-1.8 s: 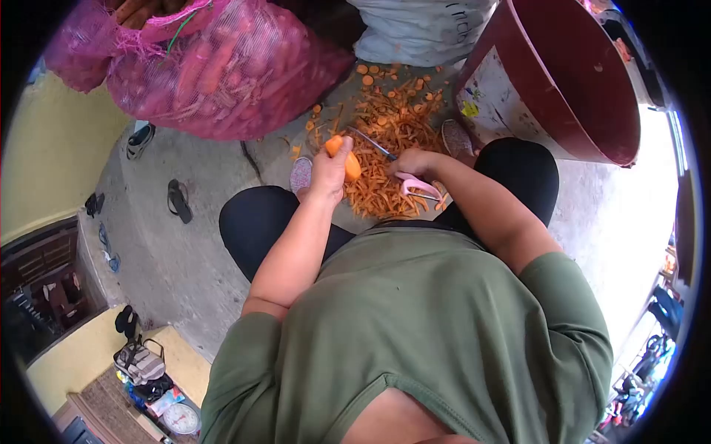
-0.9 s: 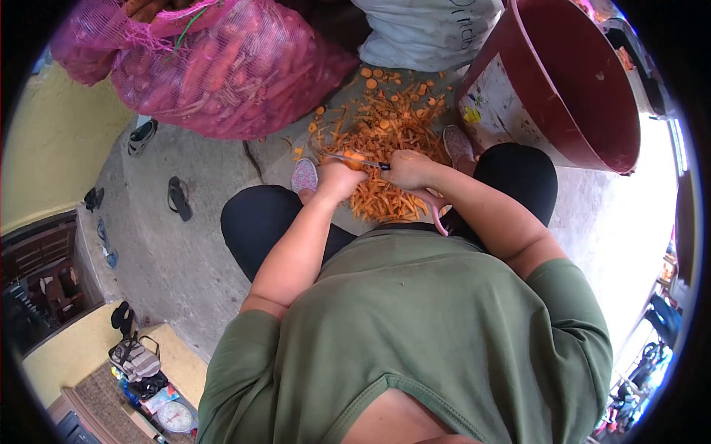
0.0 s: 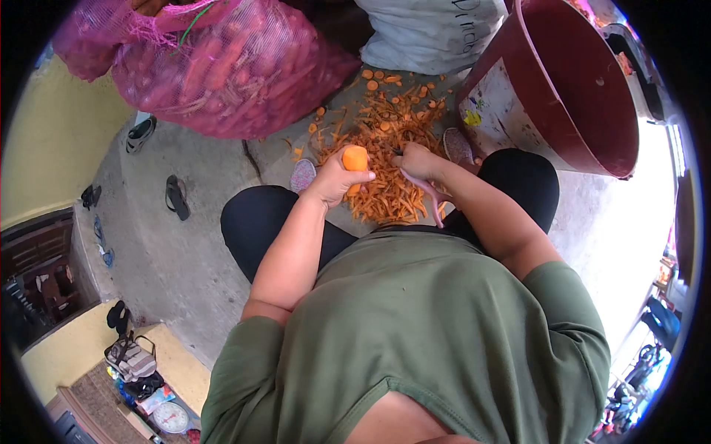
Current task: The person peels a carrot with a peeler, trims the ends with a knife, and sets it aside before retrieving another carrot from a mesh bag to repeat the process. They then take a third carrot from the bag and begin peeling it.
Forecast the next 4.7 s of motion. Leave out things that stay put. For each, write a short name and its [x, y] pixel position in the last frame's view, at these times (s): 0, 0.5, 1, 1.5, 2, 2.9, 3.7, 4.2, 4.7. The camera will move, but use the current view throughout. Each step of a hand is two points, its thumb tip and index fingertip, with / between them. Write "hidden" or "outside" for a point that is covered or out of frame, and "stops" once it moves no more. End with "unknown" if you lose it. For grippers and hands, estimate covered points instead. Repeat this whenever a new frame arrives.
peeled carrot: [354, 165] [397, 136] hidden hidden hidden hidden hidden hidden hidden
black-handled knife: [398, 147] [402, 142] [406, 138] [385, 140] [386, 144] [466, 92] [472, 95] [460, 94] [472, 99]
pink peeler: [431, 194] [434, 198] [425, 189] [410, 192] [417, 193] [441, 145] [433, 139] [426, 140] [435, 143]
left hand: [373, 175]/[367, 163] [414, 136]/[410, 130] unknown
right hand: [394, 168]/[405, 166] [399, 167]/[407, 165] [396, 154]/[413, 160] [381, 155]/[395, 159] [381, 158]/[395, 164] [446, 98]/[451, 117] [452, 98]/[451, 114] [443, 101]/[445, 117] [454, 105]/[453, 121]

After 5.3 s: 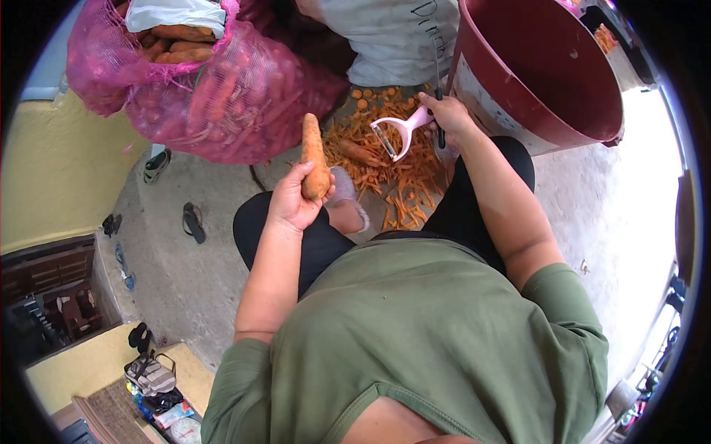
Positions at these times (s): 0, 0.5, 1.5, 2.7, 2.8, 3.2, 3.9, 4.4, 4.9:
carrot: [314, 157] [350, 162] [342, 160] [346, 162] [350, 171] [345, 164] [356, 177] stops
black-handled knife: [438, 94] [381, 81] [403, 66] [349, 96] [354, 95] [356, 98] [387, 85] [389, 84] [420, 67]
pink peeler: [402, 129] [371, 132] [377, 113] [353, 167] [358, 161] [356, 168] [374, 132] [375, 132] [391, 112]
left hand: [306, 159]/[321, 160] [334, 149]/[356, 154] [332, 153]/[349, 154] [335, 150]/[352, 152] [338, 154]/[354, 156] [335, 152]/[353, 153] [346, 159]/[364, 166] stops
right hand: [418, 94]/[423, 112] [366, 87]/[385, 99] [379, 70]/[399, 91] [329, 118]/[355, 128] [336, 113]/[361, 121] [337, 114]/[364, 126] [366, 86]/[391, 102] [371, 87]/[391, 99] [399, 74]/[418, 91]

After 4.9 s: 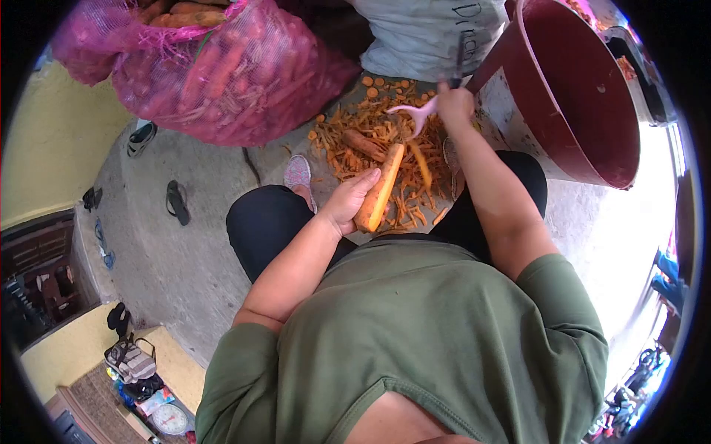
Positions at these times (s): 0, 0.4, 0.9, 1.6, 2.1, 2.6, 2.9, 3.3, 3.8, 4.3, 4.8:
carrot: [380, 189] [366, 164] [365, 166] [373, 168] [367, 170] [370, 190] [369, 183] [366, 186] [365, 190] [370, 185] [370, 192]
black-handled knife: [458, 73] [409, 95] [401, 88] [396, 93] [365, 107] [362, 112] [397, 74] [386, 85] [375, 93] [357, 119] [357, 120]
pink peeler: [418, 114] [386, 140] [389, 143] [389, 151] [378, 176] [381, 178] [402, 136] [396, 151] [392, 162] [385, 187] [384, 185]
left hand: [375, 169]/[389, 181] [367, 153]/[379, 146] [366, 155]/[377, 152] [377, 158]/[383, 153] [354, 151]/[373, 157] [367, 159]/[384, 167] [363, 162]/[381, 172] [363, 163]/[380, 169] [360, 161]/[379, 170] [362, 161]/[381, 169] [368, 163]/[386, 173]
right hand: [435, 76]/[449, 97] [401, 98]/[402, 112] [399, 104]/[406, 108] [393, 111]/[407, 115] [370, 132]/[386, 131] [379, 131]/[387, 122] [404, 106]/[414, 104] [397, 114]/[406, 108] [389, 121]/[396, 116] [376, 142]/[383, 135] [377, 140]/[384, 131]

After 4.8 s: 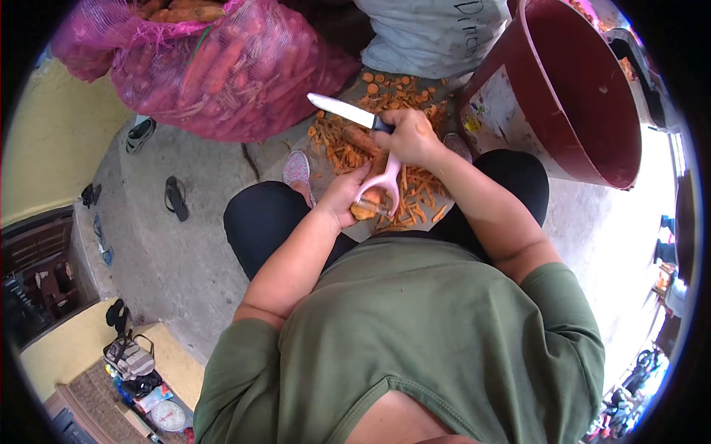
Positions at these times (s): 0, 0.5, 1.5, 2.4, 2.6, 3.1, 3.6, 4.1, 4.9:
carrot: [370, 189] [369, 183] [367, 184] [364, 179] [368, 183] [352, 169] [350, 151] [322, 156] [350, 142]
black-handled knife: [358, 115] [409, 69] [355, 116] [361, 112] [400, 71] [403, 94] [405, 116] [407, 137] [388, 111]
pink peeler: [384, 182] [411, 126] [380, 183] [386, 181] [406, 132] [435, 152] [423, 187] [415, 162] [407, 148]
left hand: [368, 159]/[386, 170] [364, 161]/[384, 170] [365, 155]/[383, 162] [356, 154]/[377, 167] [364, 160]/[385, 173] [363, 162]/[367, 158] [360, 165]/[346, 156] [337, 141]/[333, 146] [329, 131]/[336, 131]
right hand: [378, 136]/[384, 127] [416, 95]/[424, 96] [373, 138]/[379, 127] [377, 133]/[384, 125] [410, 98]/[416, 95] [399, 121]/[404, 130] [386, 157]/[399, 173] [406, 136]/[408, 150] [393, 116]/[384, 130]

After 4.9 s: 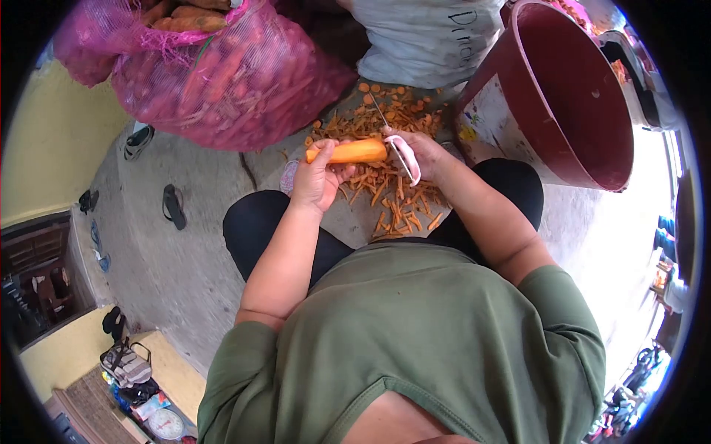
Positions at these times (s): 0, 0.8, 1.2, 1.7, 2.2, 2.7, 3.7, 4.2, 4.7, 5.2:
carrot: [348, 152] [335, 136] [339, 153] [339, 154] [346, 165] [330, 160] [335, 159] [341, 159] [381, 177] [350, 163]
black-handled knife: [384, 122] [383, 188] [369, 139] [371, 155] [373, 177] [357, 172] [368, 169] [379, 136] [400, 130] [390, 142]
pink peeler: [403, 158] [423, 229] [435, 212] [434, 214] [426, 219] [419, 215] [375, 211] [385, 205] [383, 207] [409, 197]
left hand: [328, 142]/[334, 141] [324, 147]/[329, 146] [359, 158]/[353, 143] [356, 165]/[351, 152] [364, 158]/[360, 159] [351, 153]/[341, 152] [351, 149]/[348, 149] [363, 158]/[364, 152] [380, 197]/[377, 177] [372, 168]/[362, 153]
right hand: [389, 127]/[381, 140] [391, 180]/[384, 190] [385, 154]/[393, 174] [382, 173]/[393, 179] [376, 191]/[376, 191] [396, 178]/[395, 180] [384, 161]/[376, 177] [375, 159]/[381, 172] [390, 148]/[393, 156] [384, 147]/[397, 171]

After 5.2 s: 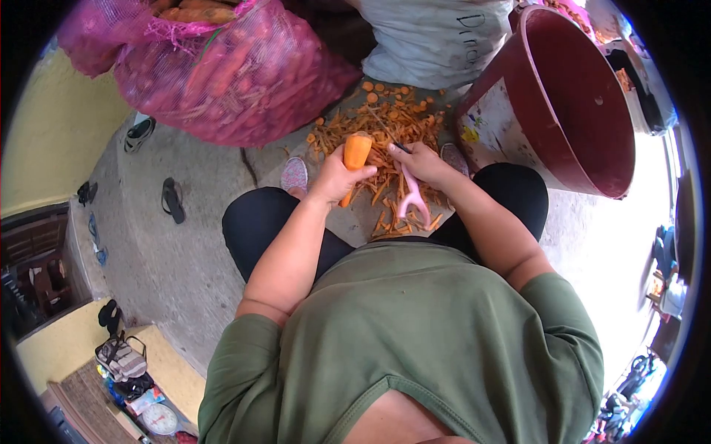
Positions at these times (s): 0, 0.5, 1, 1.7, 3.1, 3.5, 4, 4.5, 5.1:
carrot: [354, 161] [354, 158] [357, 161] [348, 165] [367, 163] [513, 76] hidden hidden hidden
carrot: hidden hidden hidden [197, 15] [197, 15] [197, 15] [203, 5] [209, 53] [376, 207]
black-handled knife: [394, 142] [375, 159] [373, 159] [395, 151] [398, 162] [399, 161] [402, 147] [419, 135] [402, 110]
pink peeler: [412, 198] [425, 218] [421, 214] [424, 203] [424, 202] [417, 205] [408, 198] [405, 175] [393, 182]
left hand: [376, 167]/[366, 152] [369, 170]/[363, 159] [368, 176]/[360, 164] [369, 168]/[360, 159] [379, 176]/[367, 161] [504, 54]/[505, 51] [223, 16]/[221, 7] [142, 36]/[183, 26] [374, 172]/[388, 181]
right hand: [389, 147]/[400, 171] [383, 168]/[409, 189] [380, 164]/[407, 187] [402, 155]/[421, 179] [400, 161]/[422, 178] [396, 170]/[419, 183] [401, 171]/[422, 172] [404, 144]/[420, 162] [393, 137]/[411, 149]

